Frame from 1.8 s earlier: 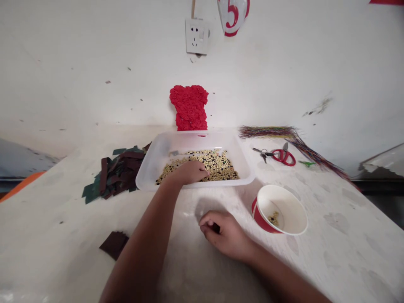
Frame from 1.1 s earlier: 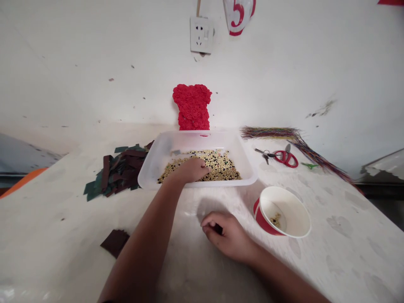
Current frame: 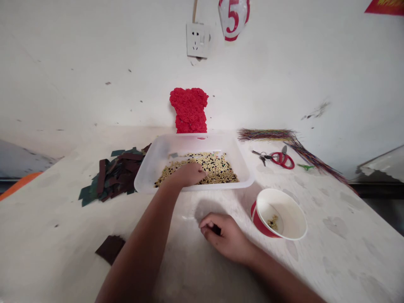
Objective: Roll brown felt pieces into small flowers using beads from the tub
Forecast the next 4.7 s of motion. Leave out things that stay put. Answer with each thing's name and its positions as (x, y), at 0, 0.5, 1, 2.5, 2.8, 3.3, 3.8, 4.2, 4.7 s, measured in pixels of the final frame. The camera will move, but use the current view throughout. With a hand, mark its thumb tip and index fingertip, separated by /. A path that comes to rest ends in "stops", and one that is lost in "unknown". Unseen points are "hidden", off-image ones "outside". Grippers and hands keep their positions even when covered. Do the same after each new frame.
left hand: (208, 173)/(199, 179) (207, 174)/(199, 179) (207, 174)/(201, 179) (214, 179)/(205, 185) (215, 180)/(206, 187) (215, 178)/(201, 185) (212, 157)/(195, 163) (232, 206)/(212, 215) (223, 205)/(207, 216)
right hand: (205, 229)/(200, 232) (205, 229)/(200, 232) (204, 229)/(199, 231) (204, 225)/(200, 233) (204, 223)/(201, 232) (206, 219)/(202, 228) (200, 209)/(193, 220) (207, 205)/(199, 229) (205, 205)/(204, 223)

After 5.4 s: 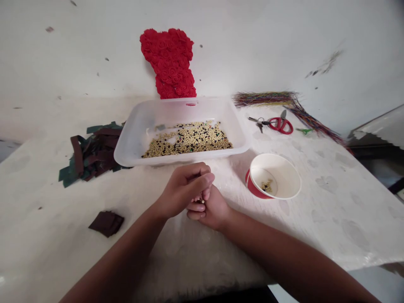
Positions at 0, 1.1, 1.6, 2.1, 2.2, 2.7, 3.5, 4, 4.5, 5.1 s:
handful of gold and black beads: (200, 201) (203, 199) (203, 202) (211, 190) (210, 191) (209, 192) (205, 189) (208, 191) hidden hidden
left hand: (213, 175)/(205, 193) (195, 171)/(195, 167) (198, 175)/(198, 176) (192, 176)/(193, 184) (190, 176)/(193, 183) (189, 175)/(191, 180) (193, 178)/(192, 179) (205, 181)/(207, 185) unknown
right hand: (196, 195)/(199, 196) (195, 193)/(204, 201) (196, 192)/(207, 204) (207, 182)/(210, 191) (208, 183)/(209, 189) (207, 182)/(207, 187) (197, 181)/(195, 182) (202, 176)/(202, 183) (193, 193)/(215, 205) (189, 200)/(209, 209)

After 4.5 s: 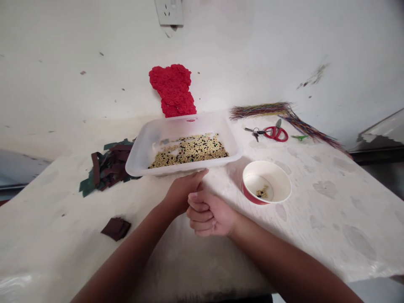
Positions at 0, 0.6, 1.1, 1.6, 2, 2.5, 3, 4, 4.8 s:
right hand: (189, 198)/(208, 208) (185, 204)/(203, 212) (191, 190)/(205, 202) (194, 185)/(197, 196) (196, 182)/(204, 197) (163, 182)/(187, 191) (179, 152)/(182, 148) (181, 154)/(183, 151) (177, 150)/(185, 154)

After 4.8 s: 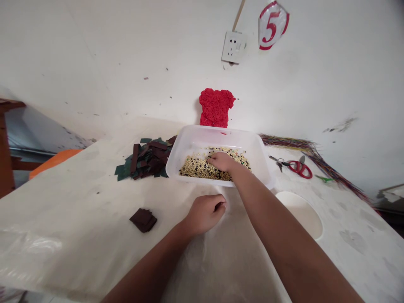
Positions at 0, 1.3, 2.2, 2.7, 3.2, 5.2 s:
translucent plastic bead tub: (218, 157) (218, 157) (218, 157) (218, 156) (219, 157) (232, 152)
left hand: (223, 205)/(225, 210) (223, 205)/(226, 211) (223, 205)/(225, 211) (222, 202)/(226, 206) (218, 189)/(221, 191) (198, 151)/(200, 146)
right hand: (207, 160)/(212, 164) (209, 160)/(211, 164) (208, 158)/(211, 163) (211, 157)/(211, 161) (218, 156)/(218, 159) (221, 165)/(217, 166)

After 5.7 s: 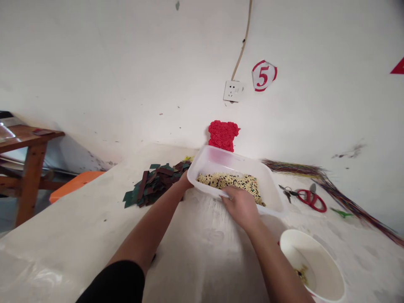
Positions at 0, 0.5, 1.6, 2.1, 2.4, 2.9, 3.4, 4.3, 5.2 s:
translucent plastic bead tub: (235, 181) (235, 180) (236, 191) (233, 188) (240, 187) (235, 187) stops
small brown felt piece: hidden hidden (217, 191) (205, 203) (203, 208) (202, 206) (206, 202) (208, 202) (176, 239)
left hand: (206, 167)/(205, 163) (200, 168)/(199, 164) (212, 189)/(213, 183) (210, 150)/(208, 146) unknown
right hand: (224, 196)/(220, 196) (224, 196)/(221, 196) (224, 186)/(219, 197) (208, 195)/(210, 206) (205, 202)/(206, 208) (206, 199)/(207, 206) (206, 199)/(207, 204) (207, 197)/(209, 202) (176, 230)/(180, 243)

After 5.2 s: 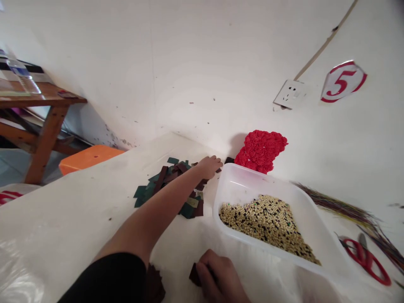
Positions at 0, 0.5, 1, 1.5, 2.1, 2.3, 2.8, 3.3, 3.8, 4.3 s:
left hand: (215, 172)/(221, 169) (220, 168)/(220, 168) (209, 173)/(213, 172) (208, 173)/(212, 171) (194, 159)/(197, 156) (182, 160)/(181, 155) (176, 155)/(176, 154) (175, 167)/(174, 164) (189, 161)/(187, 157) (190, 160)/(189, 157)
right hand: (198, 263)/(199, 280) (197, 264)/(197, 279) (201, 258)/(207, 280) (201, 259)/(203, 278) (201, 258)/(198, 274) stops

